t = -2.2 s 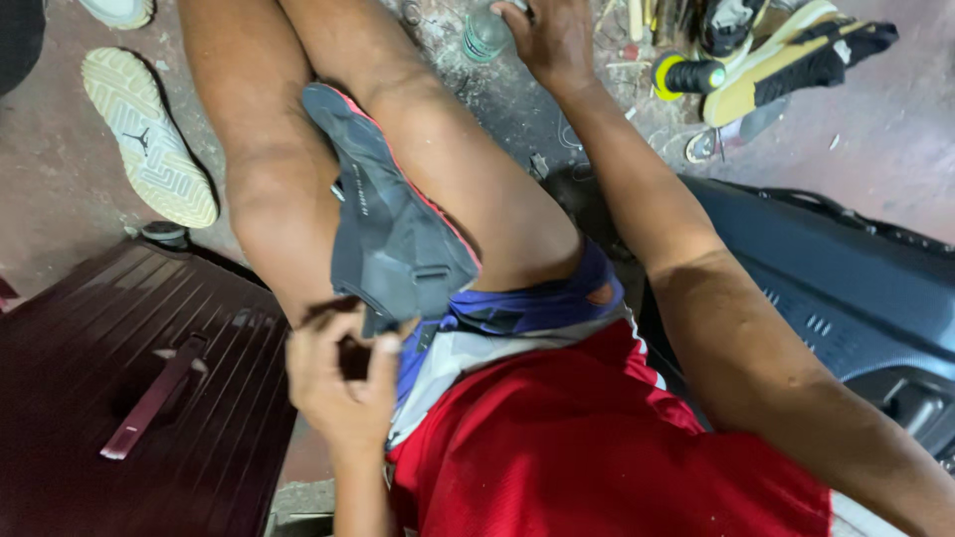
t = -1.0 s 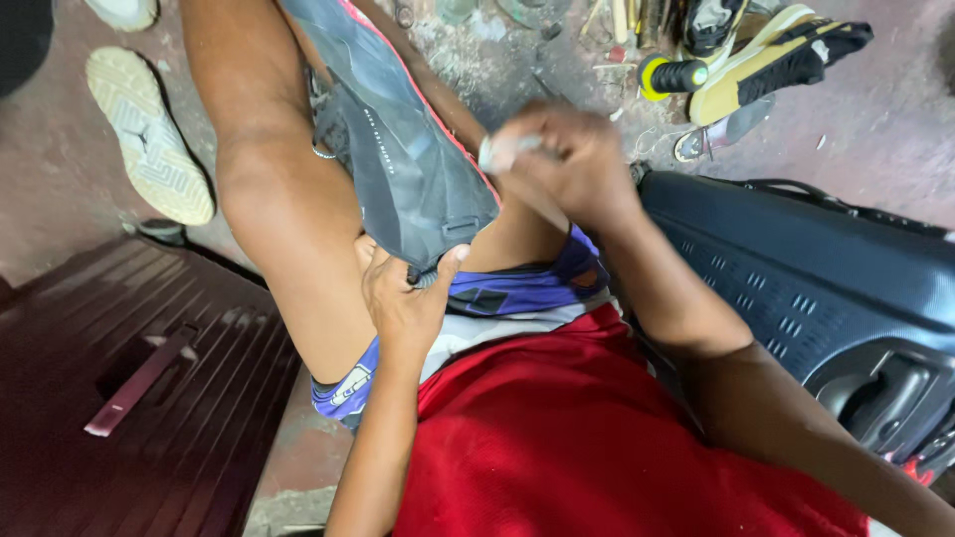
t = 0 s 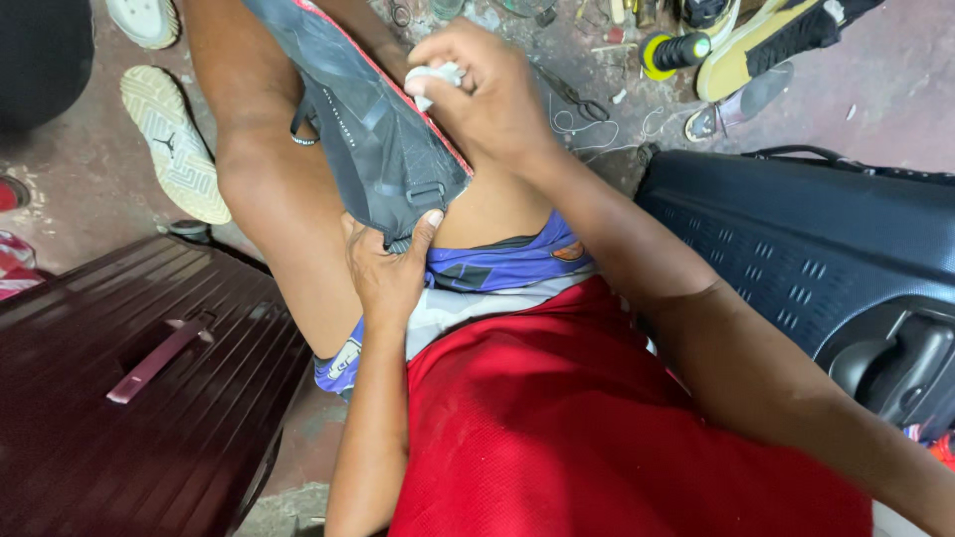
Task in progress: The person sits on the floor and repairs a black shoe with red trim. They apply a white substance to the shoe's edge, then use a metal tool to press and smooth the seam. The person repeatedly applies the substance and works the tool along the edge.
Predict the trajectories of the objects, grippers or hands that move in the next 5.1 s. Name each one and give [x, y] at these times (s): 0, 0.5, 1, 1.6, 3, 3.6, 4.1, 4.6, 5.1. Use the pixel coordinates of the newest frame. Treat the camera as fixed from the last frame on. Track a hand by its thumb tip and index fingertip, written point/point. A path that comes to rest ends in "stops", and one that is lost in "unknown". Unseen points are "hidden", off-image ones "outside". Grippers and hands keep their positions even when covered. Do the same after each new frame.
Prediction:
black shoe with red trim: [380, 127] [375, 125] [377, 127] [353, 163] [347, 235] [327, 223] [321, 198] [321, 165] [315, 150]
small white cloth wad: [433, 79] [449, 162] [462, 184] [490, 175] [431, 206] [389, 220] [399, 221] [384, 196] [390, 202]
left hand: [439, 215]/[413, 203] [437, 210]/[409, 199] [435, 212]/[409, 195] [390, 235]/[382, 222] [376, 285]/[357, 260] [333, 246]/[323, 227] [292, 204]/[293, 186] [254, 156]/[265, 148] [283, 161]/[260, 136]
right hand: [427, 89]/[429, 82] [462, 180]/[453, 163] [469, 186]/[461, 173] [488, 186]/[483, 172] [430, 209]/[421, 199] [408, 232]/[388, 227] [415, 219]/[394, 215] [395, 201]/[380, 195] [401, 205]/[391, 197]

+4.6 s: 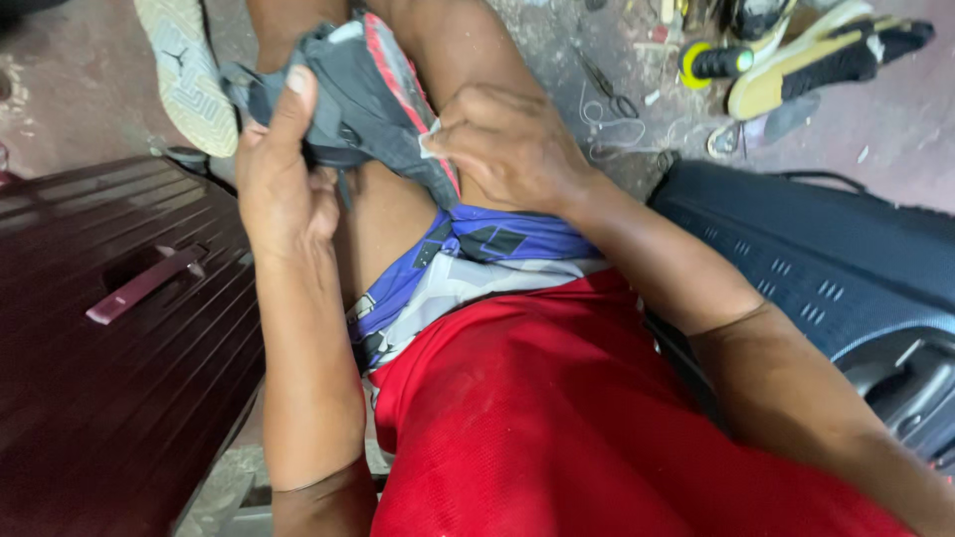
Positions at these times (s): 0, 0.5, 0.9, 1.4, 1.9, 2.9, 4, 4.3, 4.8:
black shoe with red trim: [366, 101] [362, 85] [364, 103] [444, 140] [451, 136] [448, 128] [419, 119] [427, 112] [429, 86]
small white cloth wad: [430, 143] [432, 154] [476, 66] [480, 93] [491, 89] [481, 116] [624, 62] hidden hidden
dark metal scissors: [607, 88] [607, 88] [607, 88] [607, 88] [607, 88] [607, 88] [602, 71] [596, 74] [588, 75]
left hand: [299, 77]/[309, 73] [328, 89]/[305, 60] [300, 62]/[283, 30] [428, 114]/[421, 104] [431, 88]/[427, 82] [437, 99]/[428, 92] [387, 93]/[381, 89] [402, 97]/[393, 84] [412, 79]/[400, 68]
right hand: [440, 152]/[428, 141] [442, 159]/[434, 148] [473, 79]/[476, 64] [479, 102]/[476, 87] [490, 110]/[482, 98] [485, 126]/[485, 114] [631, 41]/[615, 45] [603, 37]/[604, 48] [577, 73]/[595, 59]

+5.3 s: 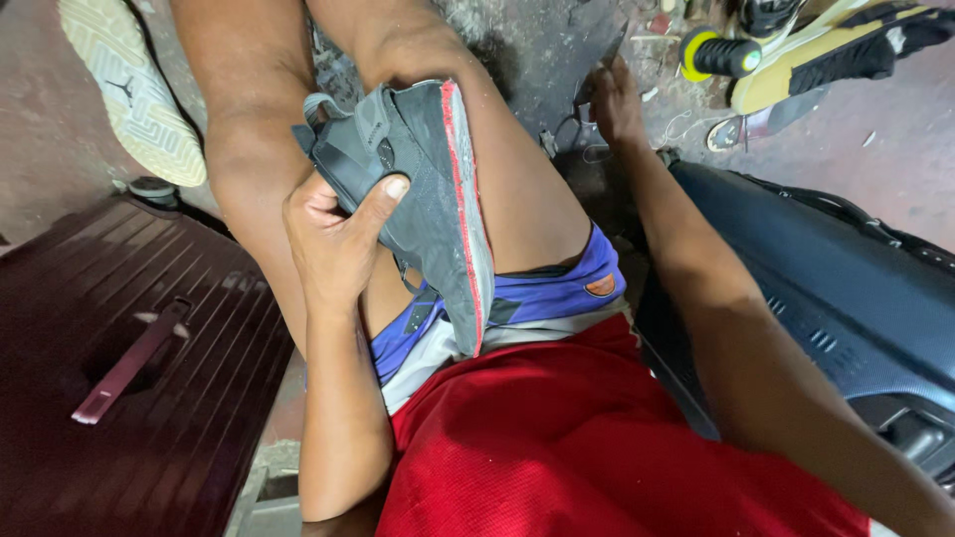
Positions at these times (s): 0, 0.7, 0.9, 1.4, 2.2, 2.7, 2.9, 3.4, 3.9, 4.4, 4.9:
black shoe with red trim: [418, 201] [420, 227] [421, 226] [423, 226] [423, 223] [425, 223] [424, 223] [423, 229] [426, 235] [424, 228] [420, 223]
dark metal scissors: [600, 72] [538, 199] [568, 235] [586, 232] [595, 247] [592, 236] [590, 239] [586, 233] [585, 247] [590, 254] [591, 237]
right hand: [597, 66]/[588, 73] [539, 196]/[542, 181] [509, 222]/[532, 214] [500, 219]/[521, 205] [499, 224]/[517, 204] [500, 222]/[522, 207] [497, 229]/[516, 212] [502, 223]/[527, 207] [502, 228]/[528, 215] [508, 242]/[522, 224] [508, 232]/[526, 217]

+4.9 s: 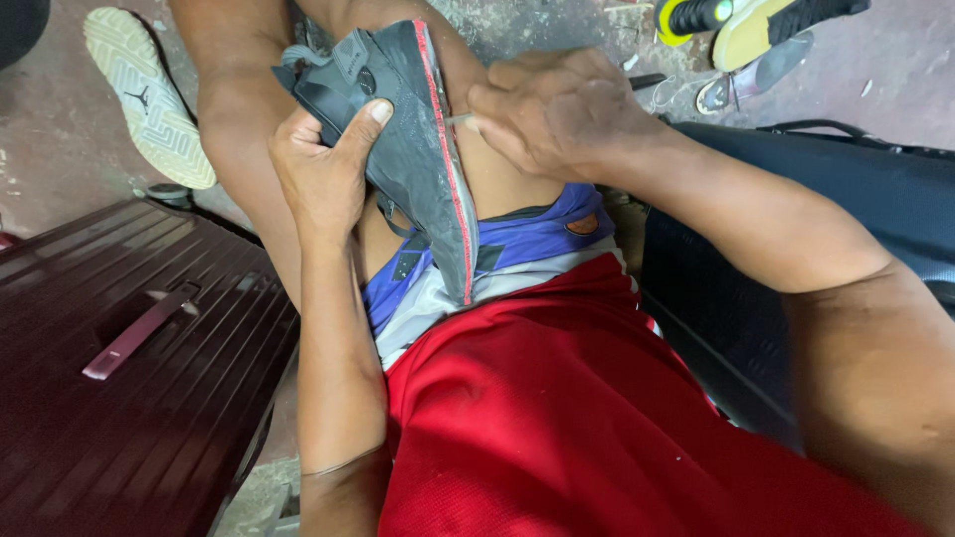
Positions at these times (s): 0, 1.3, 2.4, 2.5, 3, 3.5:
dark metal scissors: [552, 100] [550, 118] [561, 121] [557, 117] [553, 123] [549, 105]

